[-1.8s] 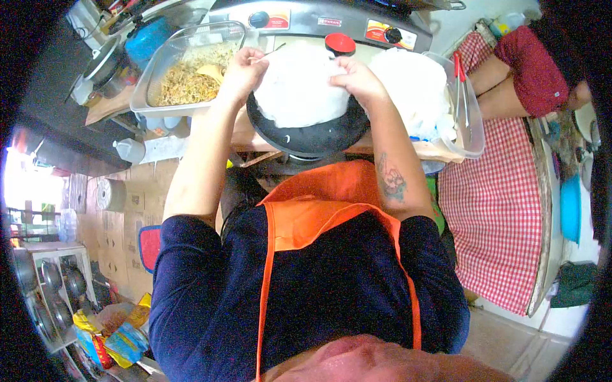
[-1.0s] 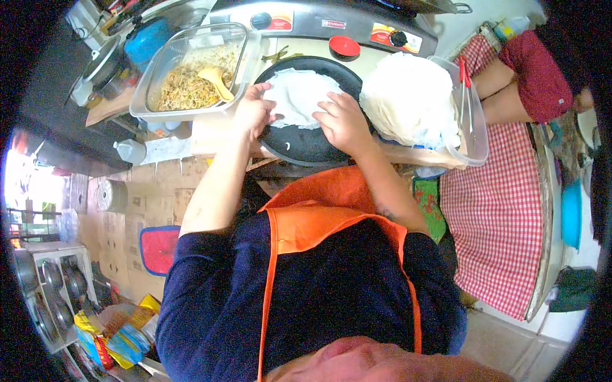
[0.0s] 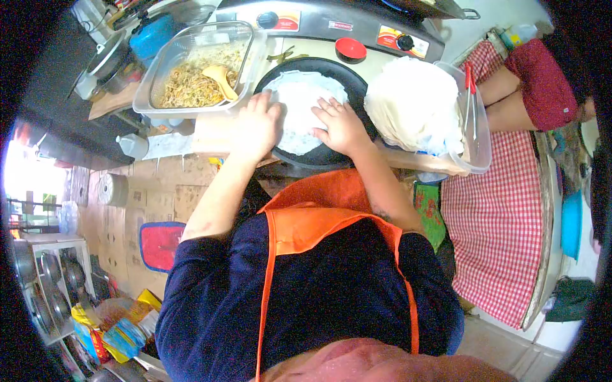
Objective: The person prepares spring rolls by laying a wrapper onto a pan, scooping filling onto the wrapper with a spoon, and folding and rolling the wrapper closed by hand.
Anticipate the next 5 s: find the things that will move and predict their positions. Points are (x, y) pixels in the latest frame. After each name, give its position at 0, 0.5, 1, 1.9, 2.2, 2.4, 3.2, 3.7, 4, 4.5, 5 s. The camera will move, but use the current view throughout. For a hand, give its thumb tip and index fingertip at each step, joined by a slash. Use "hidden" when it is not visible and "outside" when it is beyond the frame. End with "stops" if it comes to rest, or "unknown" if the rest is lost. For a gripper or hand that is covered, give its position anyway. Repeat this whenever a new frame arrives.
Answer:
yellow serving spoon: (221, 80) (221, 80) (205, 79) (180, 57) (182, 44) (191, 54) (225, 28) (230, 58) (239, 57) (243, 41) (316, 68)
left hand: (276, 118)/(280, 107) (295, 130)/(297, 104) (189, 114)/(163, 116) (194, 103)/(159, 115) (193, 102)/(158, 114) unknown
right hand: (315, 130)/(316, 110) (313, 128)/(314, 106) (225, 100)/(216, 88) (194, 39)/(194, 44) (199, 30)/(199, 33) (207, 36)/(201, 43) (239, 13)/(234, 17) (241, 52)/(238, 52) (252, 50)/(246, 52) (260, 38)/(254, 40) (336, 65)/(328, 62)

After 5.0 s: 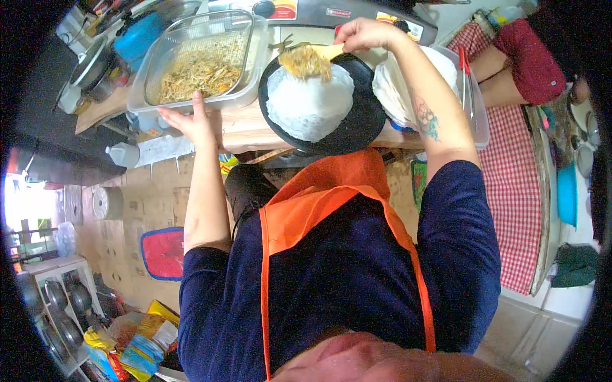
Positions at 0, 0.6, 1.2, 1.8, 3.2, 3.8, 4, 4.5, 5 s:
white spring roll wrapper: (309, 101) (309, 101) (309, 101) (309, 101) (315, 99) (317, 98) (315, 98) (318, 99) (313, 81)
yellow serving spoon: (325, 53) (325, 64) (324, 76) (226, 55) (245, 45) stops
left hand: (201, 93)/(160, 110) (199, 93)/(160, 109) (200, 93)/(159, 110) (195, 97)/(160, 110) (285, 88)/(279, 82) (309, 87)/(306, 76) (296, 94)/(304, 81) (295, 107)/(312, 95) (300, 93)/(305, 87)
right hand: (346, 50)/(337, 48) (359, 61)/(351, 60) (360, 74)/(356, 73) (249, 44)/(245, 43) (347, 88)/(349, 74) (325, 90)/(326, 71) (326, 91)/(321, 77) (343, 101)/(333, 96) (334, 88)/(333, 84)

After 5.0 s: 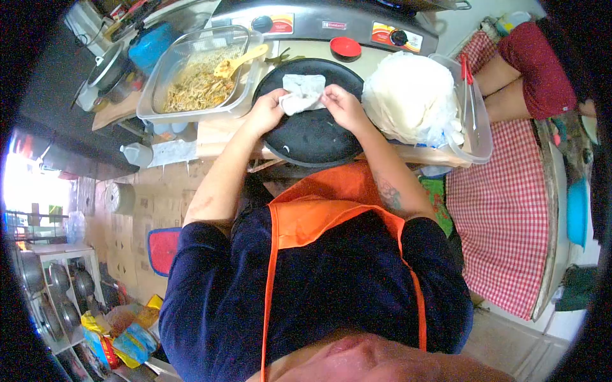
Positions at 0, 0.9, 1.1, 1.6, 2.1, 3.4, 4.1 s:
left hand: (289, 106)/(294, 100) (298, 93)/(288, 92) (282, 85)/(270, 81) (302, 114)/(296, 96) (298, 111)/(294, 96) (298, 105)/(298, 94) (287, 96)/(291, 91)
right hand: (323, 101)/(322, 97) (303, 91)/(308, 89) (303, 95)/(309, 90) (304, 88)/(310, 82) (307, 106)/(304, 94) (302, 94)/(303, 94) (303, 93)/(304, 93)

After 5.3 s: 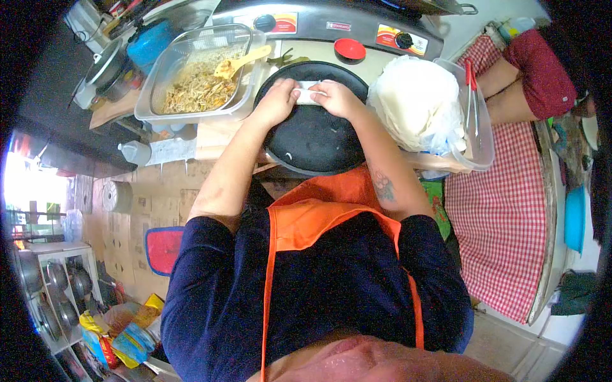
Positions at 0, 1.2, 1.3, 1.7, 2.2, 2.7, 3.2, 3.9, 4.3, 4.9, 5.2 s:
white spring roll wrapper: (306, 94) (302, 101) (302, 101) (304, 100) (307, 109) stops
left hand: (298, 93)/(300, 87) (287, 98)/(291, 96) (288, 98)/(293, 94) (286, 96)/(294, 93) (300, 119)/(305, 104) stops
right hand: (311, 96)/(311, 91) (311, 93)/(310, 92) (311, 94)/(311, 94) (309, 112)/(310, 97) (303, 93)/(303, 90) (305, 100)/(305, 96) (304, 101)/(304, 95) (317, 92)/(316, 89) (320, 61)/(324, 57) (321, 42)/(331, 37) (303, 91)/(298, 84)

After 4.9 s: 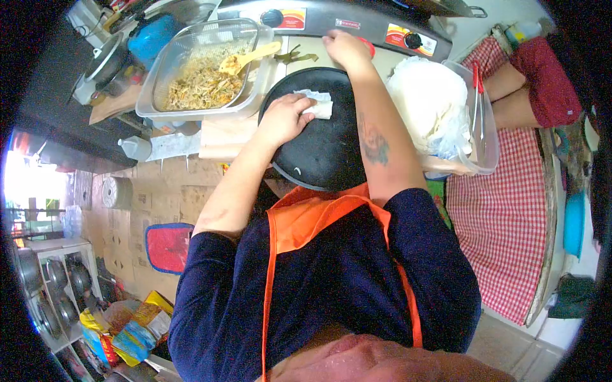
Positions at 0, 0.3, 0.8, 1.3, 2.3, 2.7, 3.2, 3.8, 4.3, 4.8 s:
left hand: (312, 117)/(312, 104) (312, 115)/(315, 101) (313, 117)/(314, 103) (313, 116)/(314, 104) (313, 117)/(315, 104) (313, 116)/(316, 103) (314, 114)/(319, 101) (314, 111)/(315, 100) (306, 98)/(301, 94) (306, 102)/(308, 89)
right hand: (331, 40)/(341, 35) (312, 90)/(307, 82) (305, 87)/(299, 86) (338, 41)/(351, 41) (307, 88)/(303, 84) (319, 118)/(323, 99) (320, 113)/(327, 91) (325, 116)/(323, 105) (322, 101)/(321, 95) (326, 104)/(325, 92)

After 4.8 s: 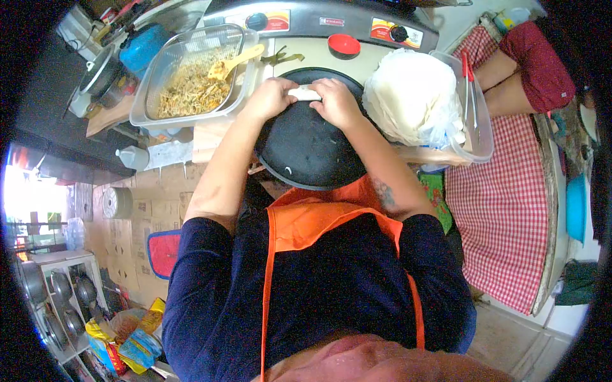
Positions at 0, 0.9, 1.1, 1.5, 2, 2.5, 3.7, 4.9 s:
white spring roll wrapper: (303, 94) (305, 79) (311, 93) (349, 89) (492, 98) (455, 88) hidden hidden
round black flat pan: (315, 129) (315, 129) (315, 129) (315, 129) (315, 129) (315, 129) (312, 122) (332, 61)
red-handled metal tongs: (469, 83) (469, 83) (469, 83) (469, 83) (469, 83) (469, 83) (469, 83) (486, 44)
left hand: (293, 102)/(295, 89) (295, 74)/(305, 80) (297, 80)/(316, 93) (339, 99)/(343, 86) (377, 97)/(372, 75) (275, 116)/(277, 100) (249, 134)/(249, 127) (339, 50)/(333, 65)
right hand: (313, 102)/(311, 90) (330, 65)/(326, 38) (332, 105)/(315, 64) (365, 95)/(360, 73) (491, 102)/(494, 90) (461, 77)/(461, 76) (478, 95)/(484, 97) (487, 56)/(492, 43)

